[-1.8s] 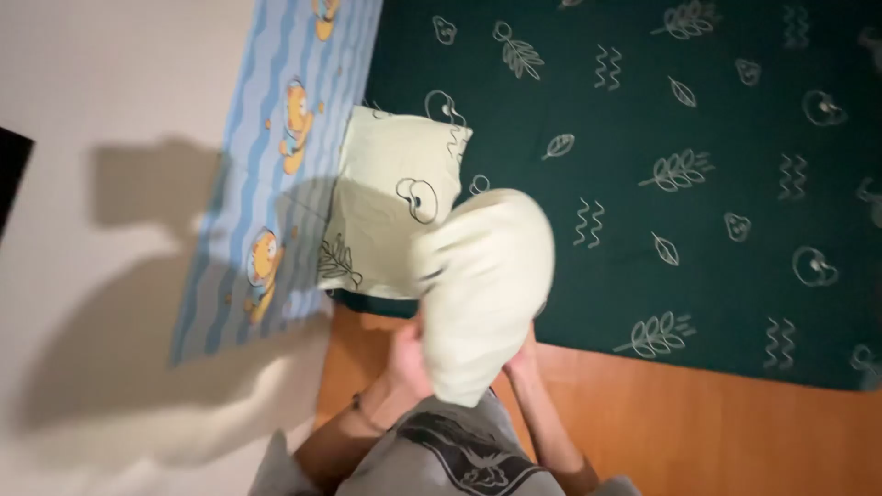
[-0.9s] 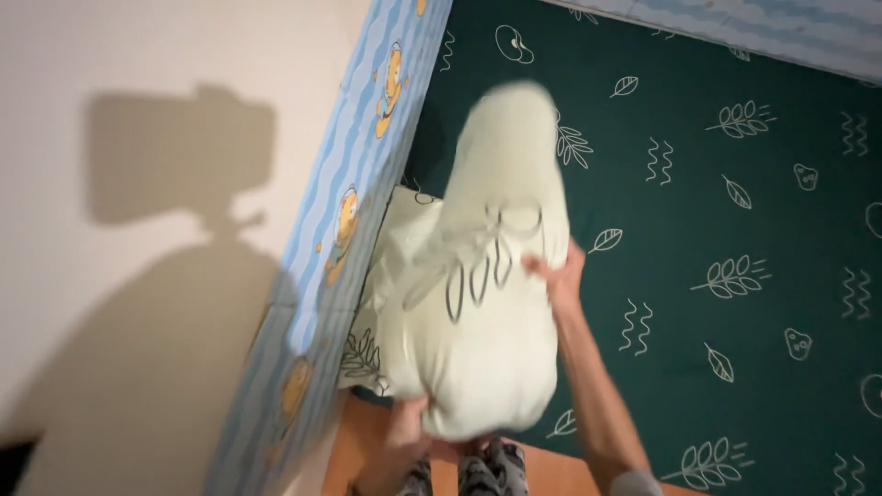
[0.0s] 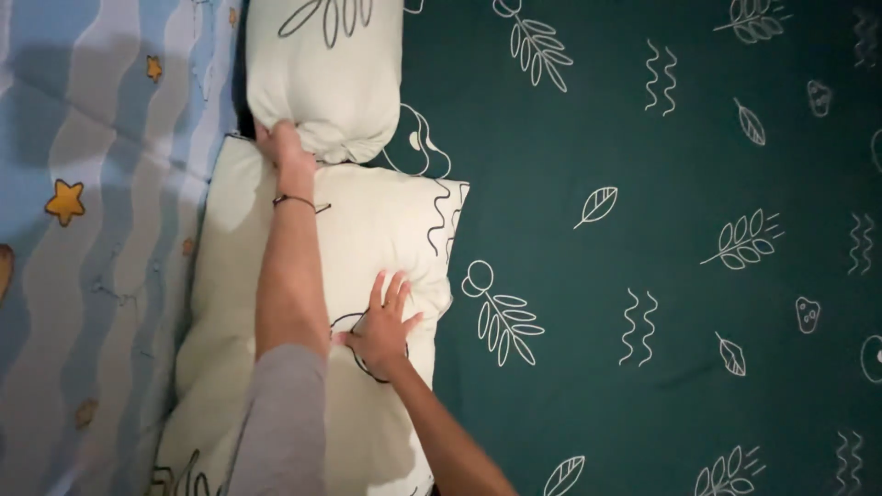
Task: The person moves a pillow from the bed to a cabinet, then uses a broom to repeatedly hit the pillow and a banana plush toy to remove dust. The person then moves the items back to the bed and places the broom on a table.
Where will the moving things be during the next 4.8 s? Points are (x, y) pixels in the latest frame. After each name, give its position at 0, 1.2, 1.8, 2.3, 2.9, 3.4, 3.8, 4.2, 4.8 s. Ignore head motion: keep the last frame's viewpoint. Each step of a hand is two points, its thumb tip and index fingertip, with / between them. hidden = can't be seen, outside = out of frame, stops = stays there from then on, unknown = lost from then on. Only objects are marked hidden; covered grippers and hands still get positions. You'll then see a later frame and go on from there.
pale green bolster pillow: (325, 55) outside outside hidden hidden hidden hidden hidden hidden
left hand: (288, 115)/(262, 94) outside unknown
right hand: (334, 340)/(386, 271) outside unknown

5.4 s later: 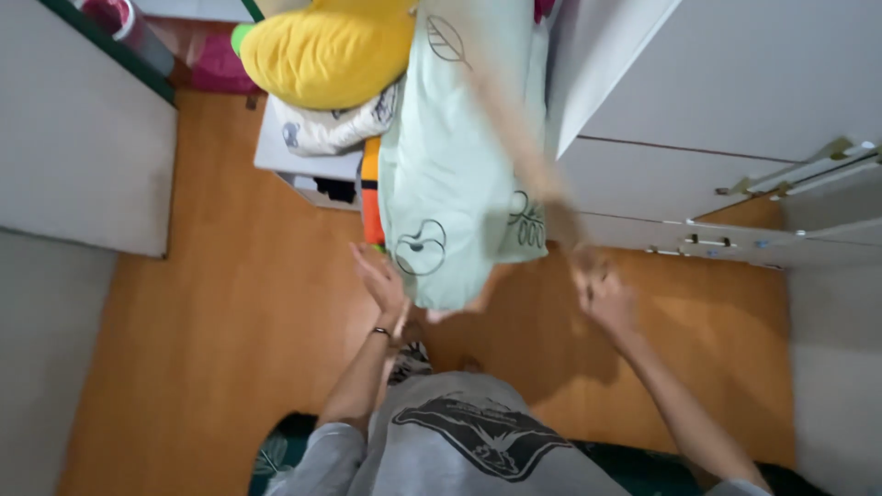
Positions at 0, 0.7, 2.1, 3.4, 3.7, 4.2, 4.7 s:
stick broom with green handle: (531, 165) (505, 286) (498, 153) (459, 142) (449, 181) (445, 316) (322, 283)
left hand: (387, 262)/(353, 245) (306, 321)/(255, 340) (485, 306)/(490, 275) (409, 175)/(437, 155) (404, 175)/(437, 160) (383, 142)/(406, 118) (401, 46)/(432, 25)
right hand: (582, 278)/(591, 263) (592, 319)/(578, 303) (546, 257)/(543, 228) (425, 246)/(449, 214) (399, 293)/(421, 265) (315, 357)/(344, 359) (286, 269)/(309, 286)

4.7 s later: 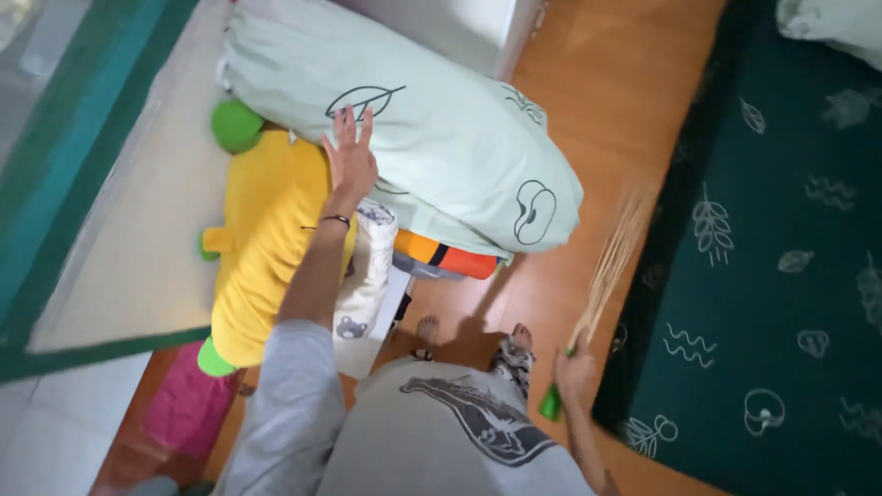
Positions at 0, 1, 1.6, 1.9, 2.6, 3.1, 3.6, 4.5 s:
stick broom with green handle: (595, 303) (568, 383) (586, 413) (484, 319) (608, 359) (481, 370) (474, 332) (492, 237)
left hand: (364, 157)/(365, 111) (308, 133)/(317, 97) (301, 130)/(312, 93) (300, 130)/(313, 94) (300, 130)/(311, 92) (303, 129)/(313, 91) (300, 131)/(313, 94) (371, 154)/(384, 124)
right hand: (555, 345)/(579, 324) (540, 461)/(565, 437) (524, 423)/(535, 422) (483, 430)/(498, 415) (503, 454)/(520, 441) outside/(478, 479) (490, 457)/(502, 445) (464, 324)/(489, 309)

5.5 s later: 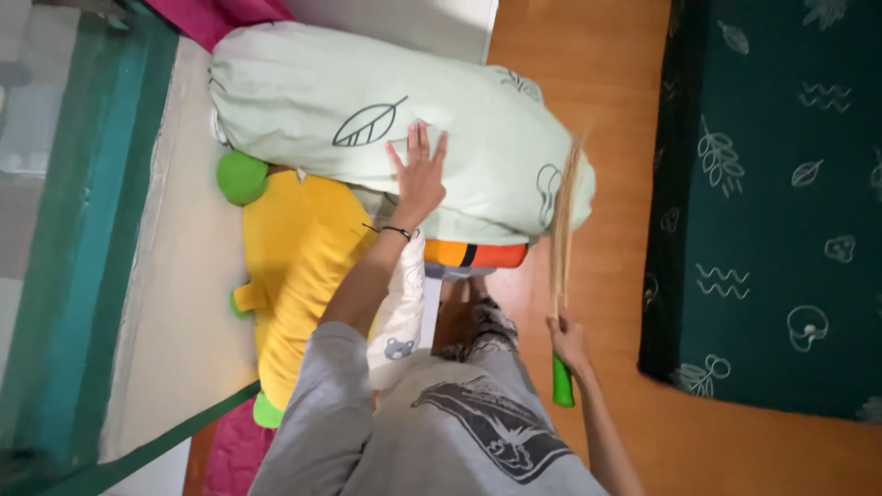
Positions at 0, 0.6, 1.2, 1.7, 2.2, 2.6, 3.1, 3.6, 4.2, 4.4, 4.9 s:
pale green bolster pillow: (400, 124) (406, 128) (409, 137) (410, 208) (421, 164) (425, 191) stops
stick broom with green handle: (562, 262) (644, 92) (668, 72) (707, 214) (684, 82) (629, 148) (555, 212) (637, 196) (472, 261) (473, 255) (422, 313)
left hand: (426, 176)/(443, 131) (339, 88)/(353, 16) (354, 88)/(363, 73) (365, 274)/(365, 291) (374, 260)/(353, 217) (374, 258)/(349, 216) (370, 255)/(346, 222) (367, 261)/(344, 229) (328, 268)/(308, 243) (313, 276)/(281, 254) (206, 351)/(145, 387)
right hand: (558, 310)/(561, 307) (564, 206)/(574, 195) (572, 177)/(584, 178) (645, 200)/(617, 182) (580, 144)/(565, 163) (570, 268)/(586, 244) (590, 307)/(597, 295) (582, 278)/(593, 268) (540, 356)/(547, 330) (529, 364)/(533, 338) (529, 380)/(521, 359)

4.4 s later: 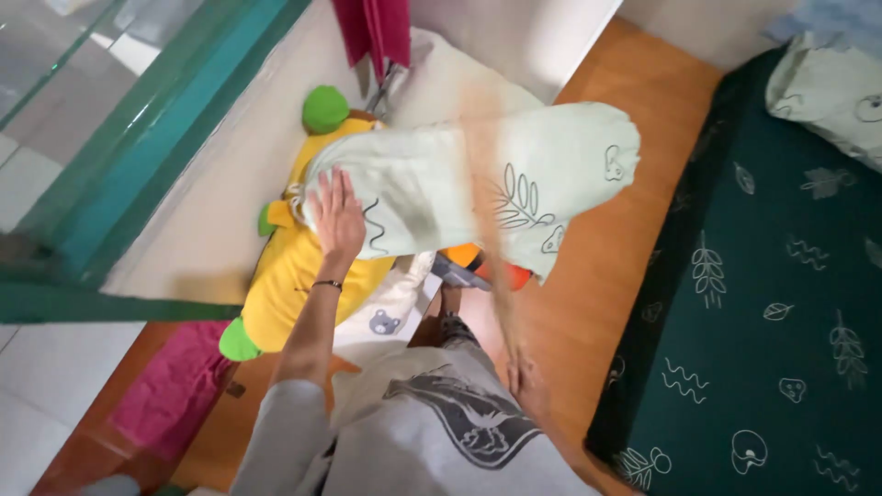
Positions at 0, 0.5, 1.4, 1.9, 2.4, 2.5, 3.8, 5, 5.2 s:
stick broom with green handle: (493, 248) (433, 280) (573, 271) (679, 265) (588, 247) (614, 268) (521, 229) (547, 223) (548, 233)
left hand: (357, 205)/(341, 172) (265, 207)/(204, 213) (392, 212)/(384, 177) (395, 209)/(389, 176) (396, 210)/(392, 175) (396, 211)/(392, 176) (478, 216)/(474, 215) (530, 263)/(522, 259) (531, 283)/(526, 275)
right hand: (509, 363)/(521, 340) (508, 373)/(508, 350) (586, 359)/(603, 339) (593, 317)/(590, 316) (576, 291)/(571, 294) (583, 299)/(579, 299) (532, 331)/(518, 338) (558, 276)/(504, 281) (565, 277)/(508, 277)

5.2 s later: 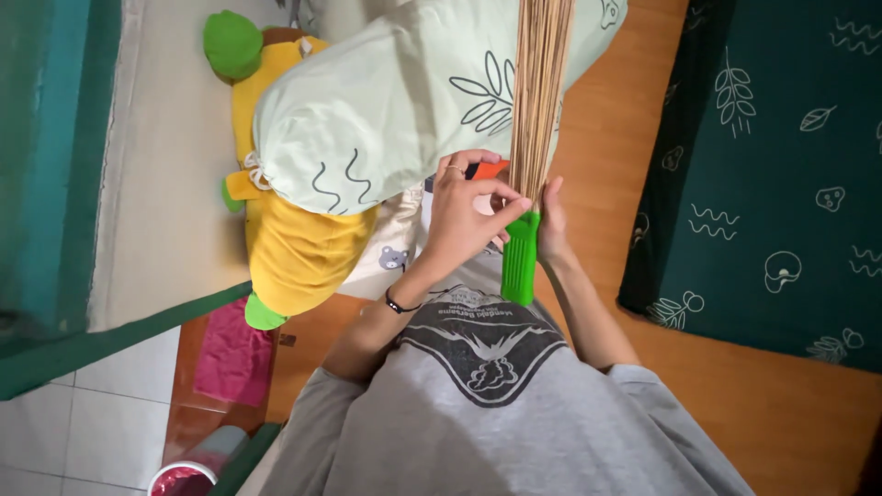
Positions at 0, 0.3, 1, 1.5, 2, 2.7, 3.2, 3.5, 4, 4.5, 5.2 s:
stick broom with green handle: (533, 131) (537, 132) (496, 150) (515, 158) (508, 162) (506, 161) (501, 161) (491, 161) (488, 163) (487, 164) (494, 123)
left hand: (522, 205)/(515, 197) (525, 205)/(513, 197) (512, 204)/(522, 173) (505, 227)/(501, 226) (499, 222)/(490, 228) (498, 212)/(490, 219) (494, 210)/(491, 212) (486, 211)/(479, 212) (484, 206)/(483, 196) (482, 200)/(496, 190) (422, 157)/(402, 120)
right hand: (563, 180)/(499, 194) (570, 189)/(500, 208) (559, 206)/(548, 210) (519, 238)/(528, 211) (505, 239)/(523, 216) (501, 238)/(512, 224) (495, 238)/(510, 228) (490, 242)/(504, 231) (488, 235)/(495, 234) (487, 235)/(493, 231) (507, 203)/(505, 214)

